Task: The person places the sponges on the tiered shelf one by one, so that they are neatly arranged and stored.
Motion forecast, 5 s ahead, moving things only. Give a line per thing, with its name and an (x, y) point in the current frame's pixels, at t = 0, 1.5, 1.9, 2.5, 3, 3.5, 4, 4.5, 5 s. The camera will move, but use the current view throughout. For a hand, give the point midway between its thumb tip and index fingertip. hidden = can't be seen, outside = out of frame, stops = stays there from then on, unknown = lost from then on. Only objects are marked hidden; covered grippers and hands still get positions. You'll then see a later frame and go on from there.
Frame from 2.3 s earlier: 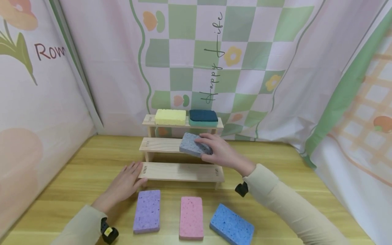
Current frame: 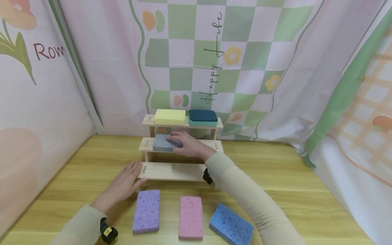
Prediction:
right hand: (177, 143) (178, 144) (181, 146) (195, 156) (203, 164) (214, 177) (219, 197) (227, 215) (229, 222)

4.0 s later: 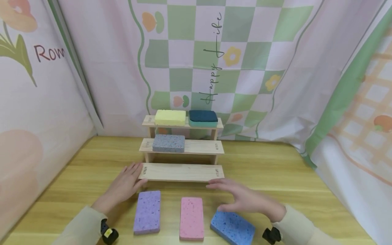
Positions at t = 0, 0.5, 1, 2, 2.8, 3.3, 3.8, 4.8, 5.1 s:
blue sponge: (232, 226) (232, 226) (232, 226) (233, 213) (230, 204) (226, 197) (219, 184) (209, 155) (207, 150)
right hand: (220, 198) (228, 216) (230, 223) (237, 213) (237, 206) (235, 200) (228, 186) (218, 157) (216, 152)

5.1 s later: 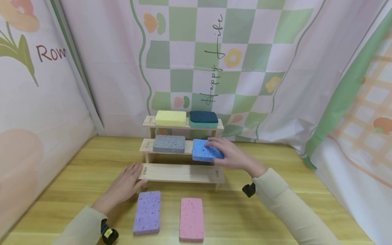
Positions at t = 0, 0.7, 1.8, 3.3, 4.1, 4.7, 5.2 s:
blue sponge: (208, 150) (204, 146) stops
right hand: (217, 152) (211, 148) (211, 146) (215, 156) (205, 184) (200, 202) (199, 215)

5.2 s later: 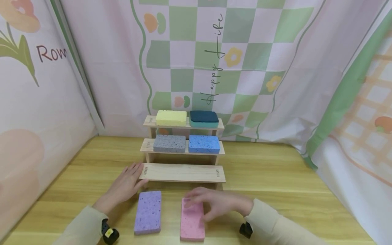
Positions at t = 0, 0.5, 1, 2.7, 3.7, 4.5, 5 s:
pink sponge: (192, 218) (192, 219) (193, 222) (189, 213) (177, 182) (171, 173) (170, 171)
right hand: (200, 215) (202, 222) (205, 222) (206, 209) (192, 182) (186, 173) (183, 171)

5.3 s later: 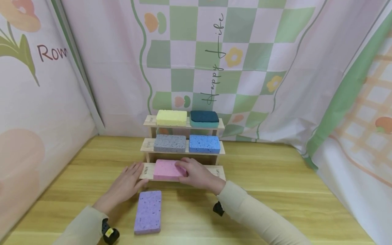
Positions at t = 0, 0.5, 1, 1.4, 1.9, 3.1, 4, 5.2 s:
purple sponge: (148, 212) (148, 212) (148, 212) (148, 212) (148, 212) (151, 214) (155, 216) (169, 206)
right hand: (184, 171) (184, 170) (183, 171) (175, 183) (165, 200) (166, 214) (171, 218) (188, 207)

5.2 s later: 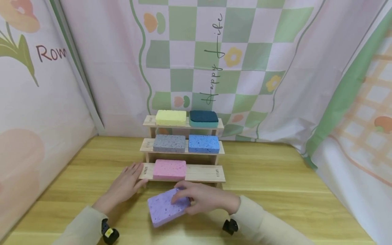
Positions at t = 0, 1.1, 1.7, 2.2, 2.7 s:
purple sponge: (169, 206) (184, 185) (197, 177) (203, 175) (207, 172)
right hand: (187, 207) (202, 188) (212, 181) (217, 179) (222, 177)

